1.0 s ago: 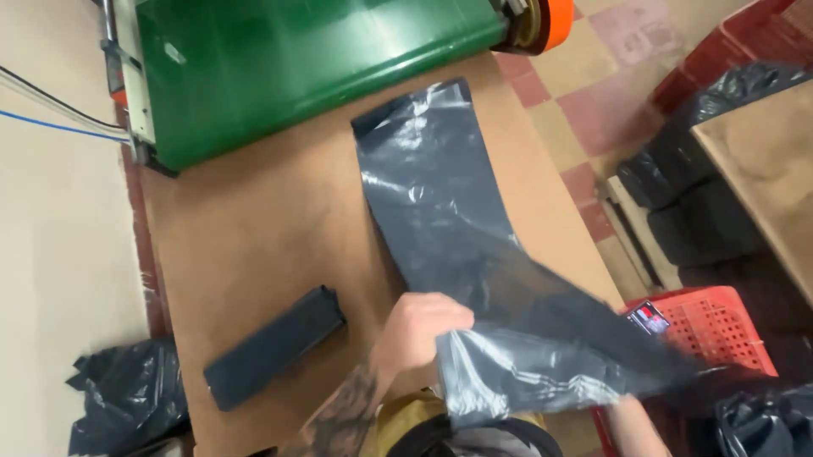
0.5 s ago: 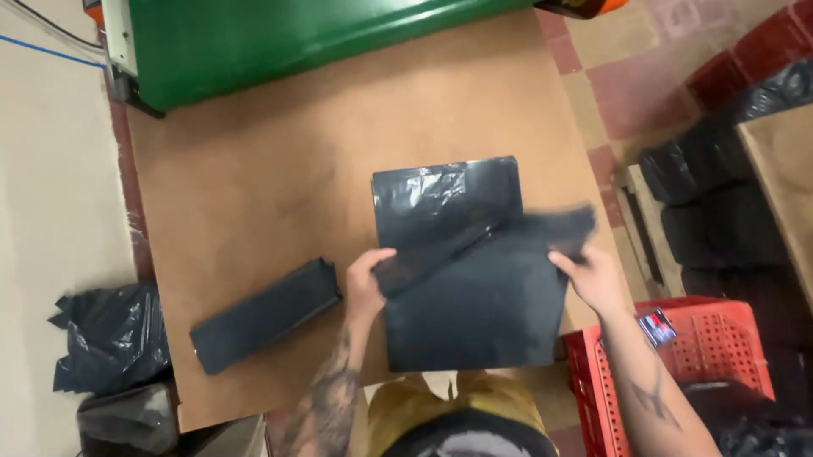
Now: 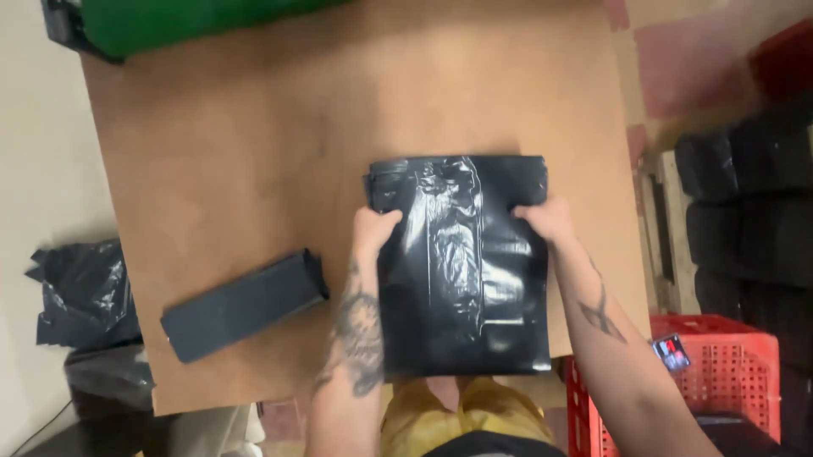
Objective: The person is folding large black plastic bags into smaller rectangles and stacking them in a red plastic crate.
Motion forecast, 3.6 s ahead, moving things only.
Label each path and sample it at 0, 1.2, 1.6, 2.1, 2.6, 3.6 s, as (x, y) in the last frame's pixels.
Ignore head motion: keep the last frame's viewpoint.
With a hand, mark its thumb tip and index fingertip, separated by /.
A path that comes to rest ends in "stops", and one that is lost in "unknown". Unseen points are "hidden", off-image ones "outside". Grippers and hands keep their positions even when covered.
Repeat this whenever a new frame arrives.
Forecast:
large black plastic bag: (460, 264) (458, 239) (461, 237) (467, 254) (476, 280) (386, 325)
left hand: (399, 219)/(387, 212) (446, 224)/(436, 191) (442, 293)/(448, 281) (403, 296)/(403, 285) (389, 253)/(384, 246) (299, 329)/(291, 312)
right hand: (511, 213)/(528, 201) (475, 234)/(485, 198) (485, 309)/(481, 287) (540, 301)/(540, 283) (542, 264)/(565, 255) (456, 302)/(468, 297)

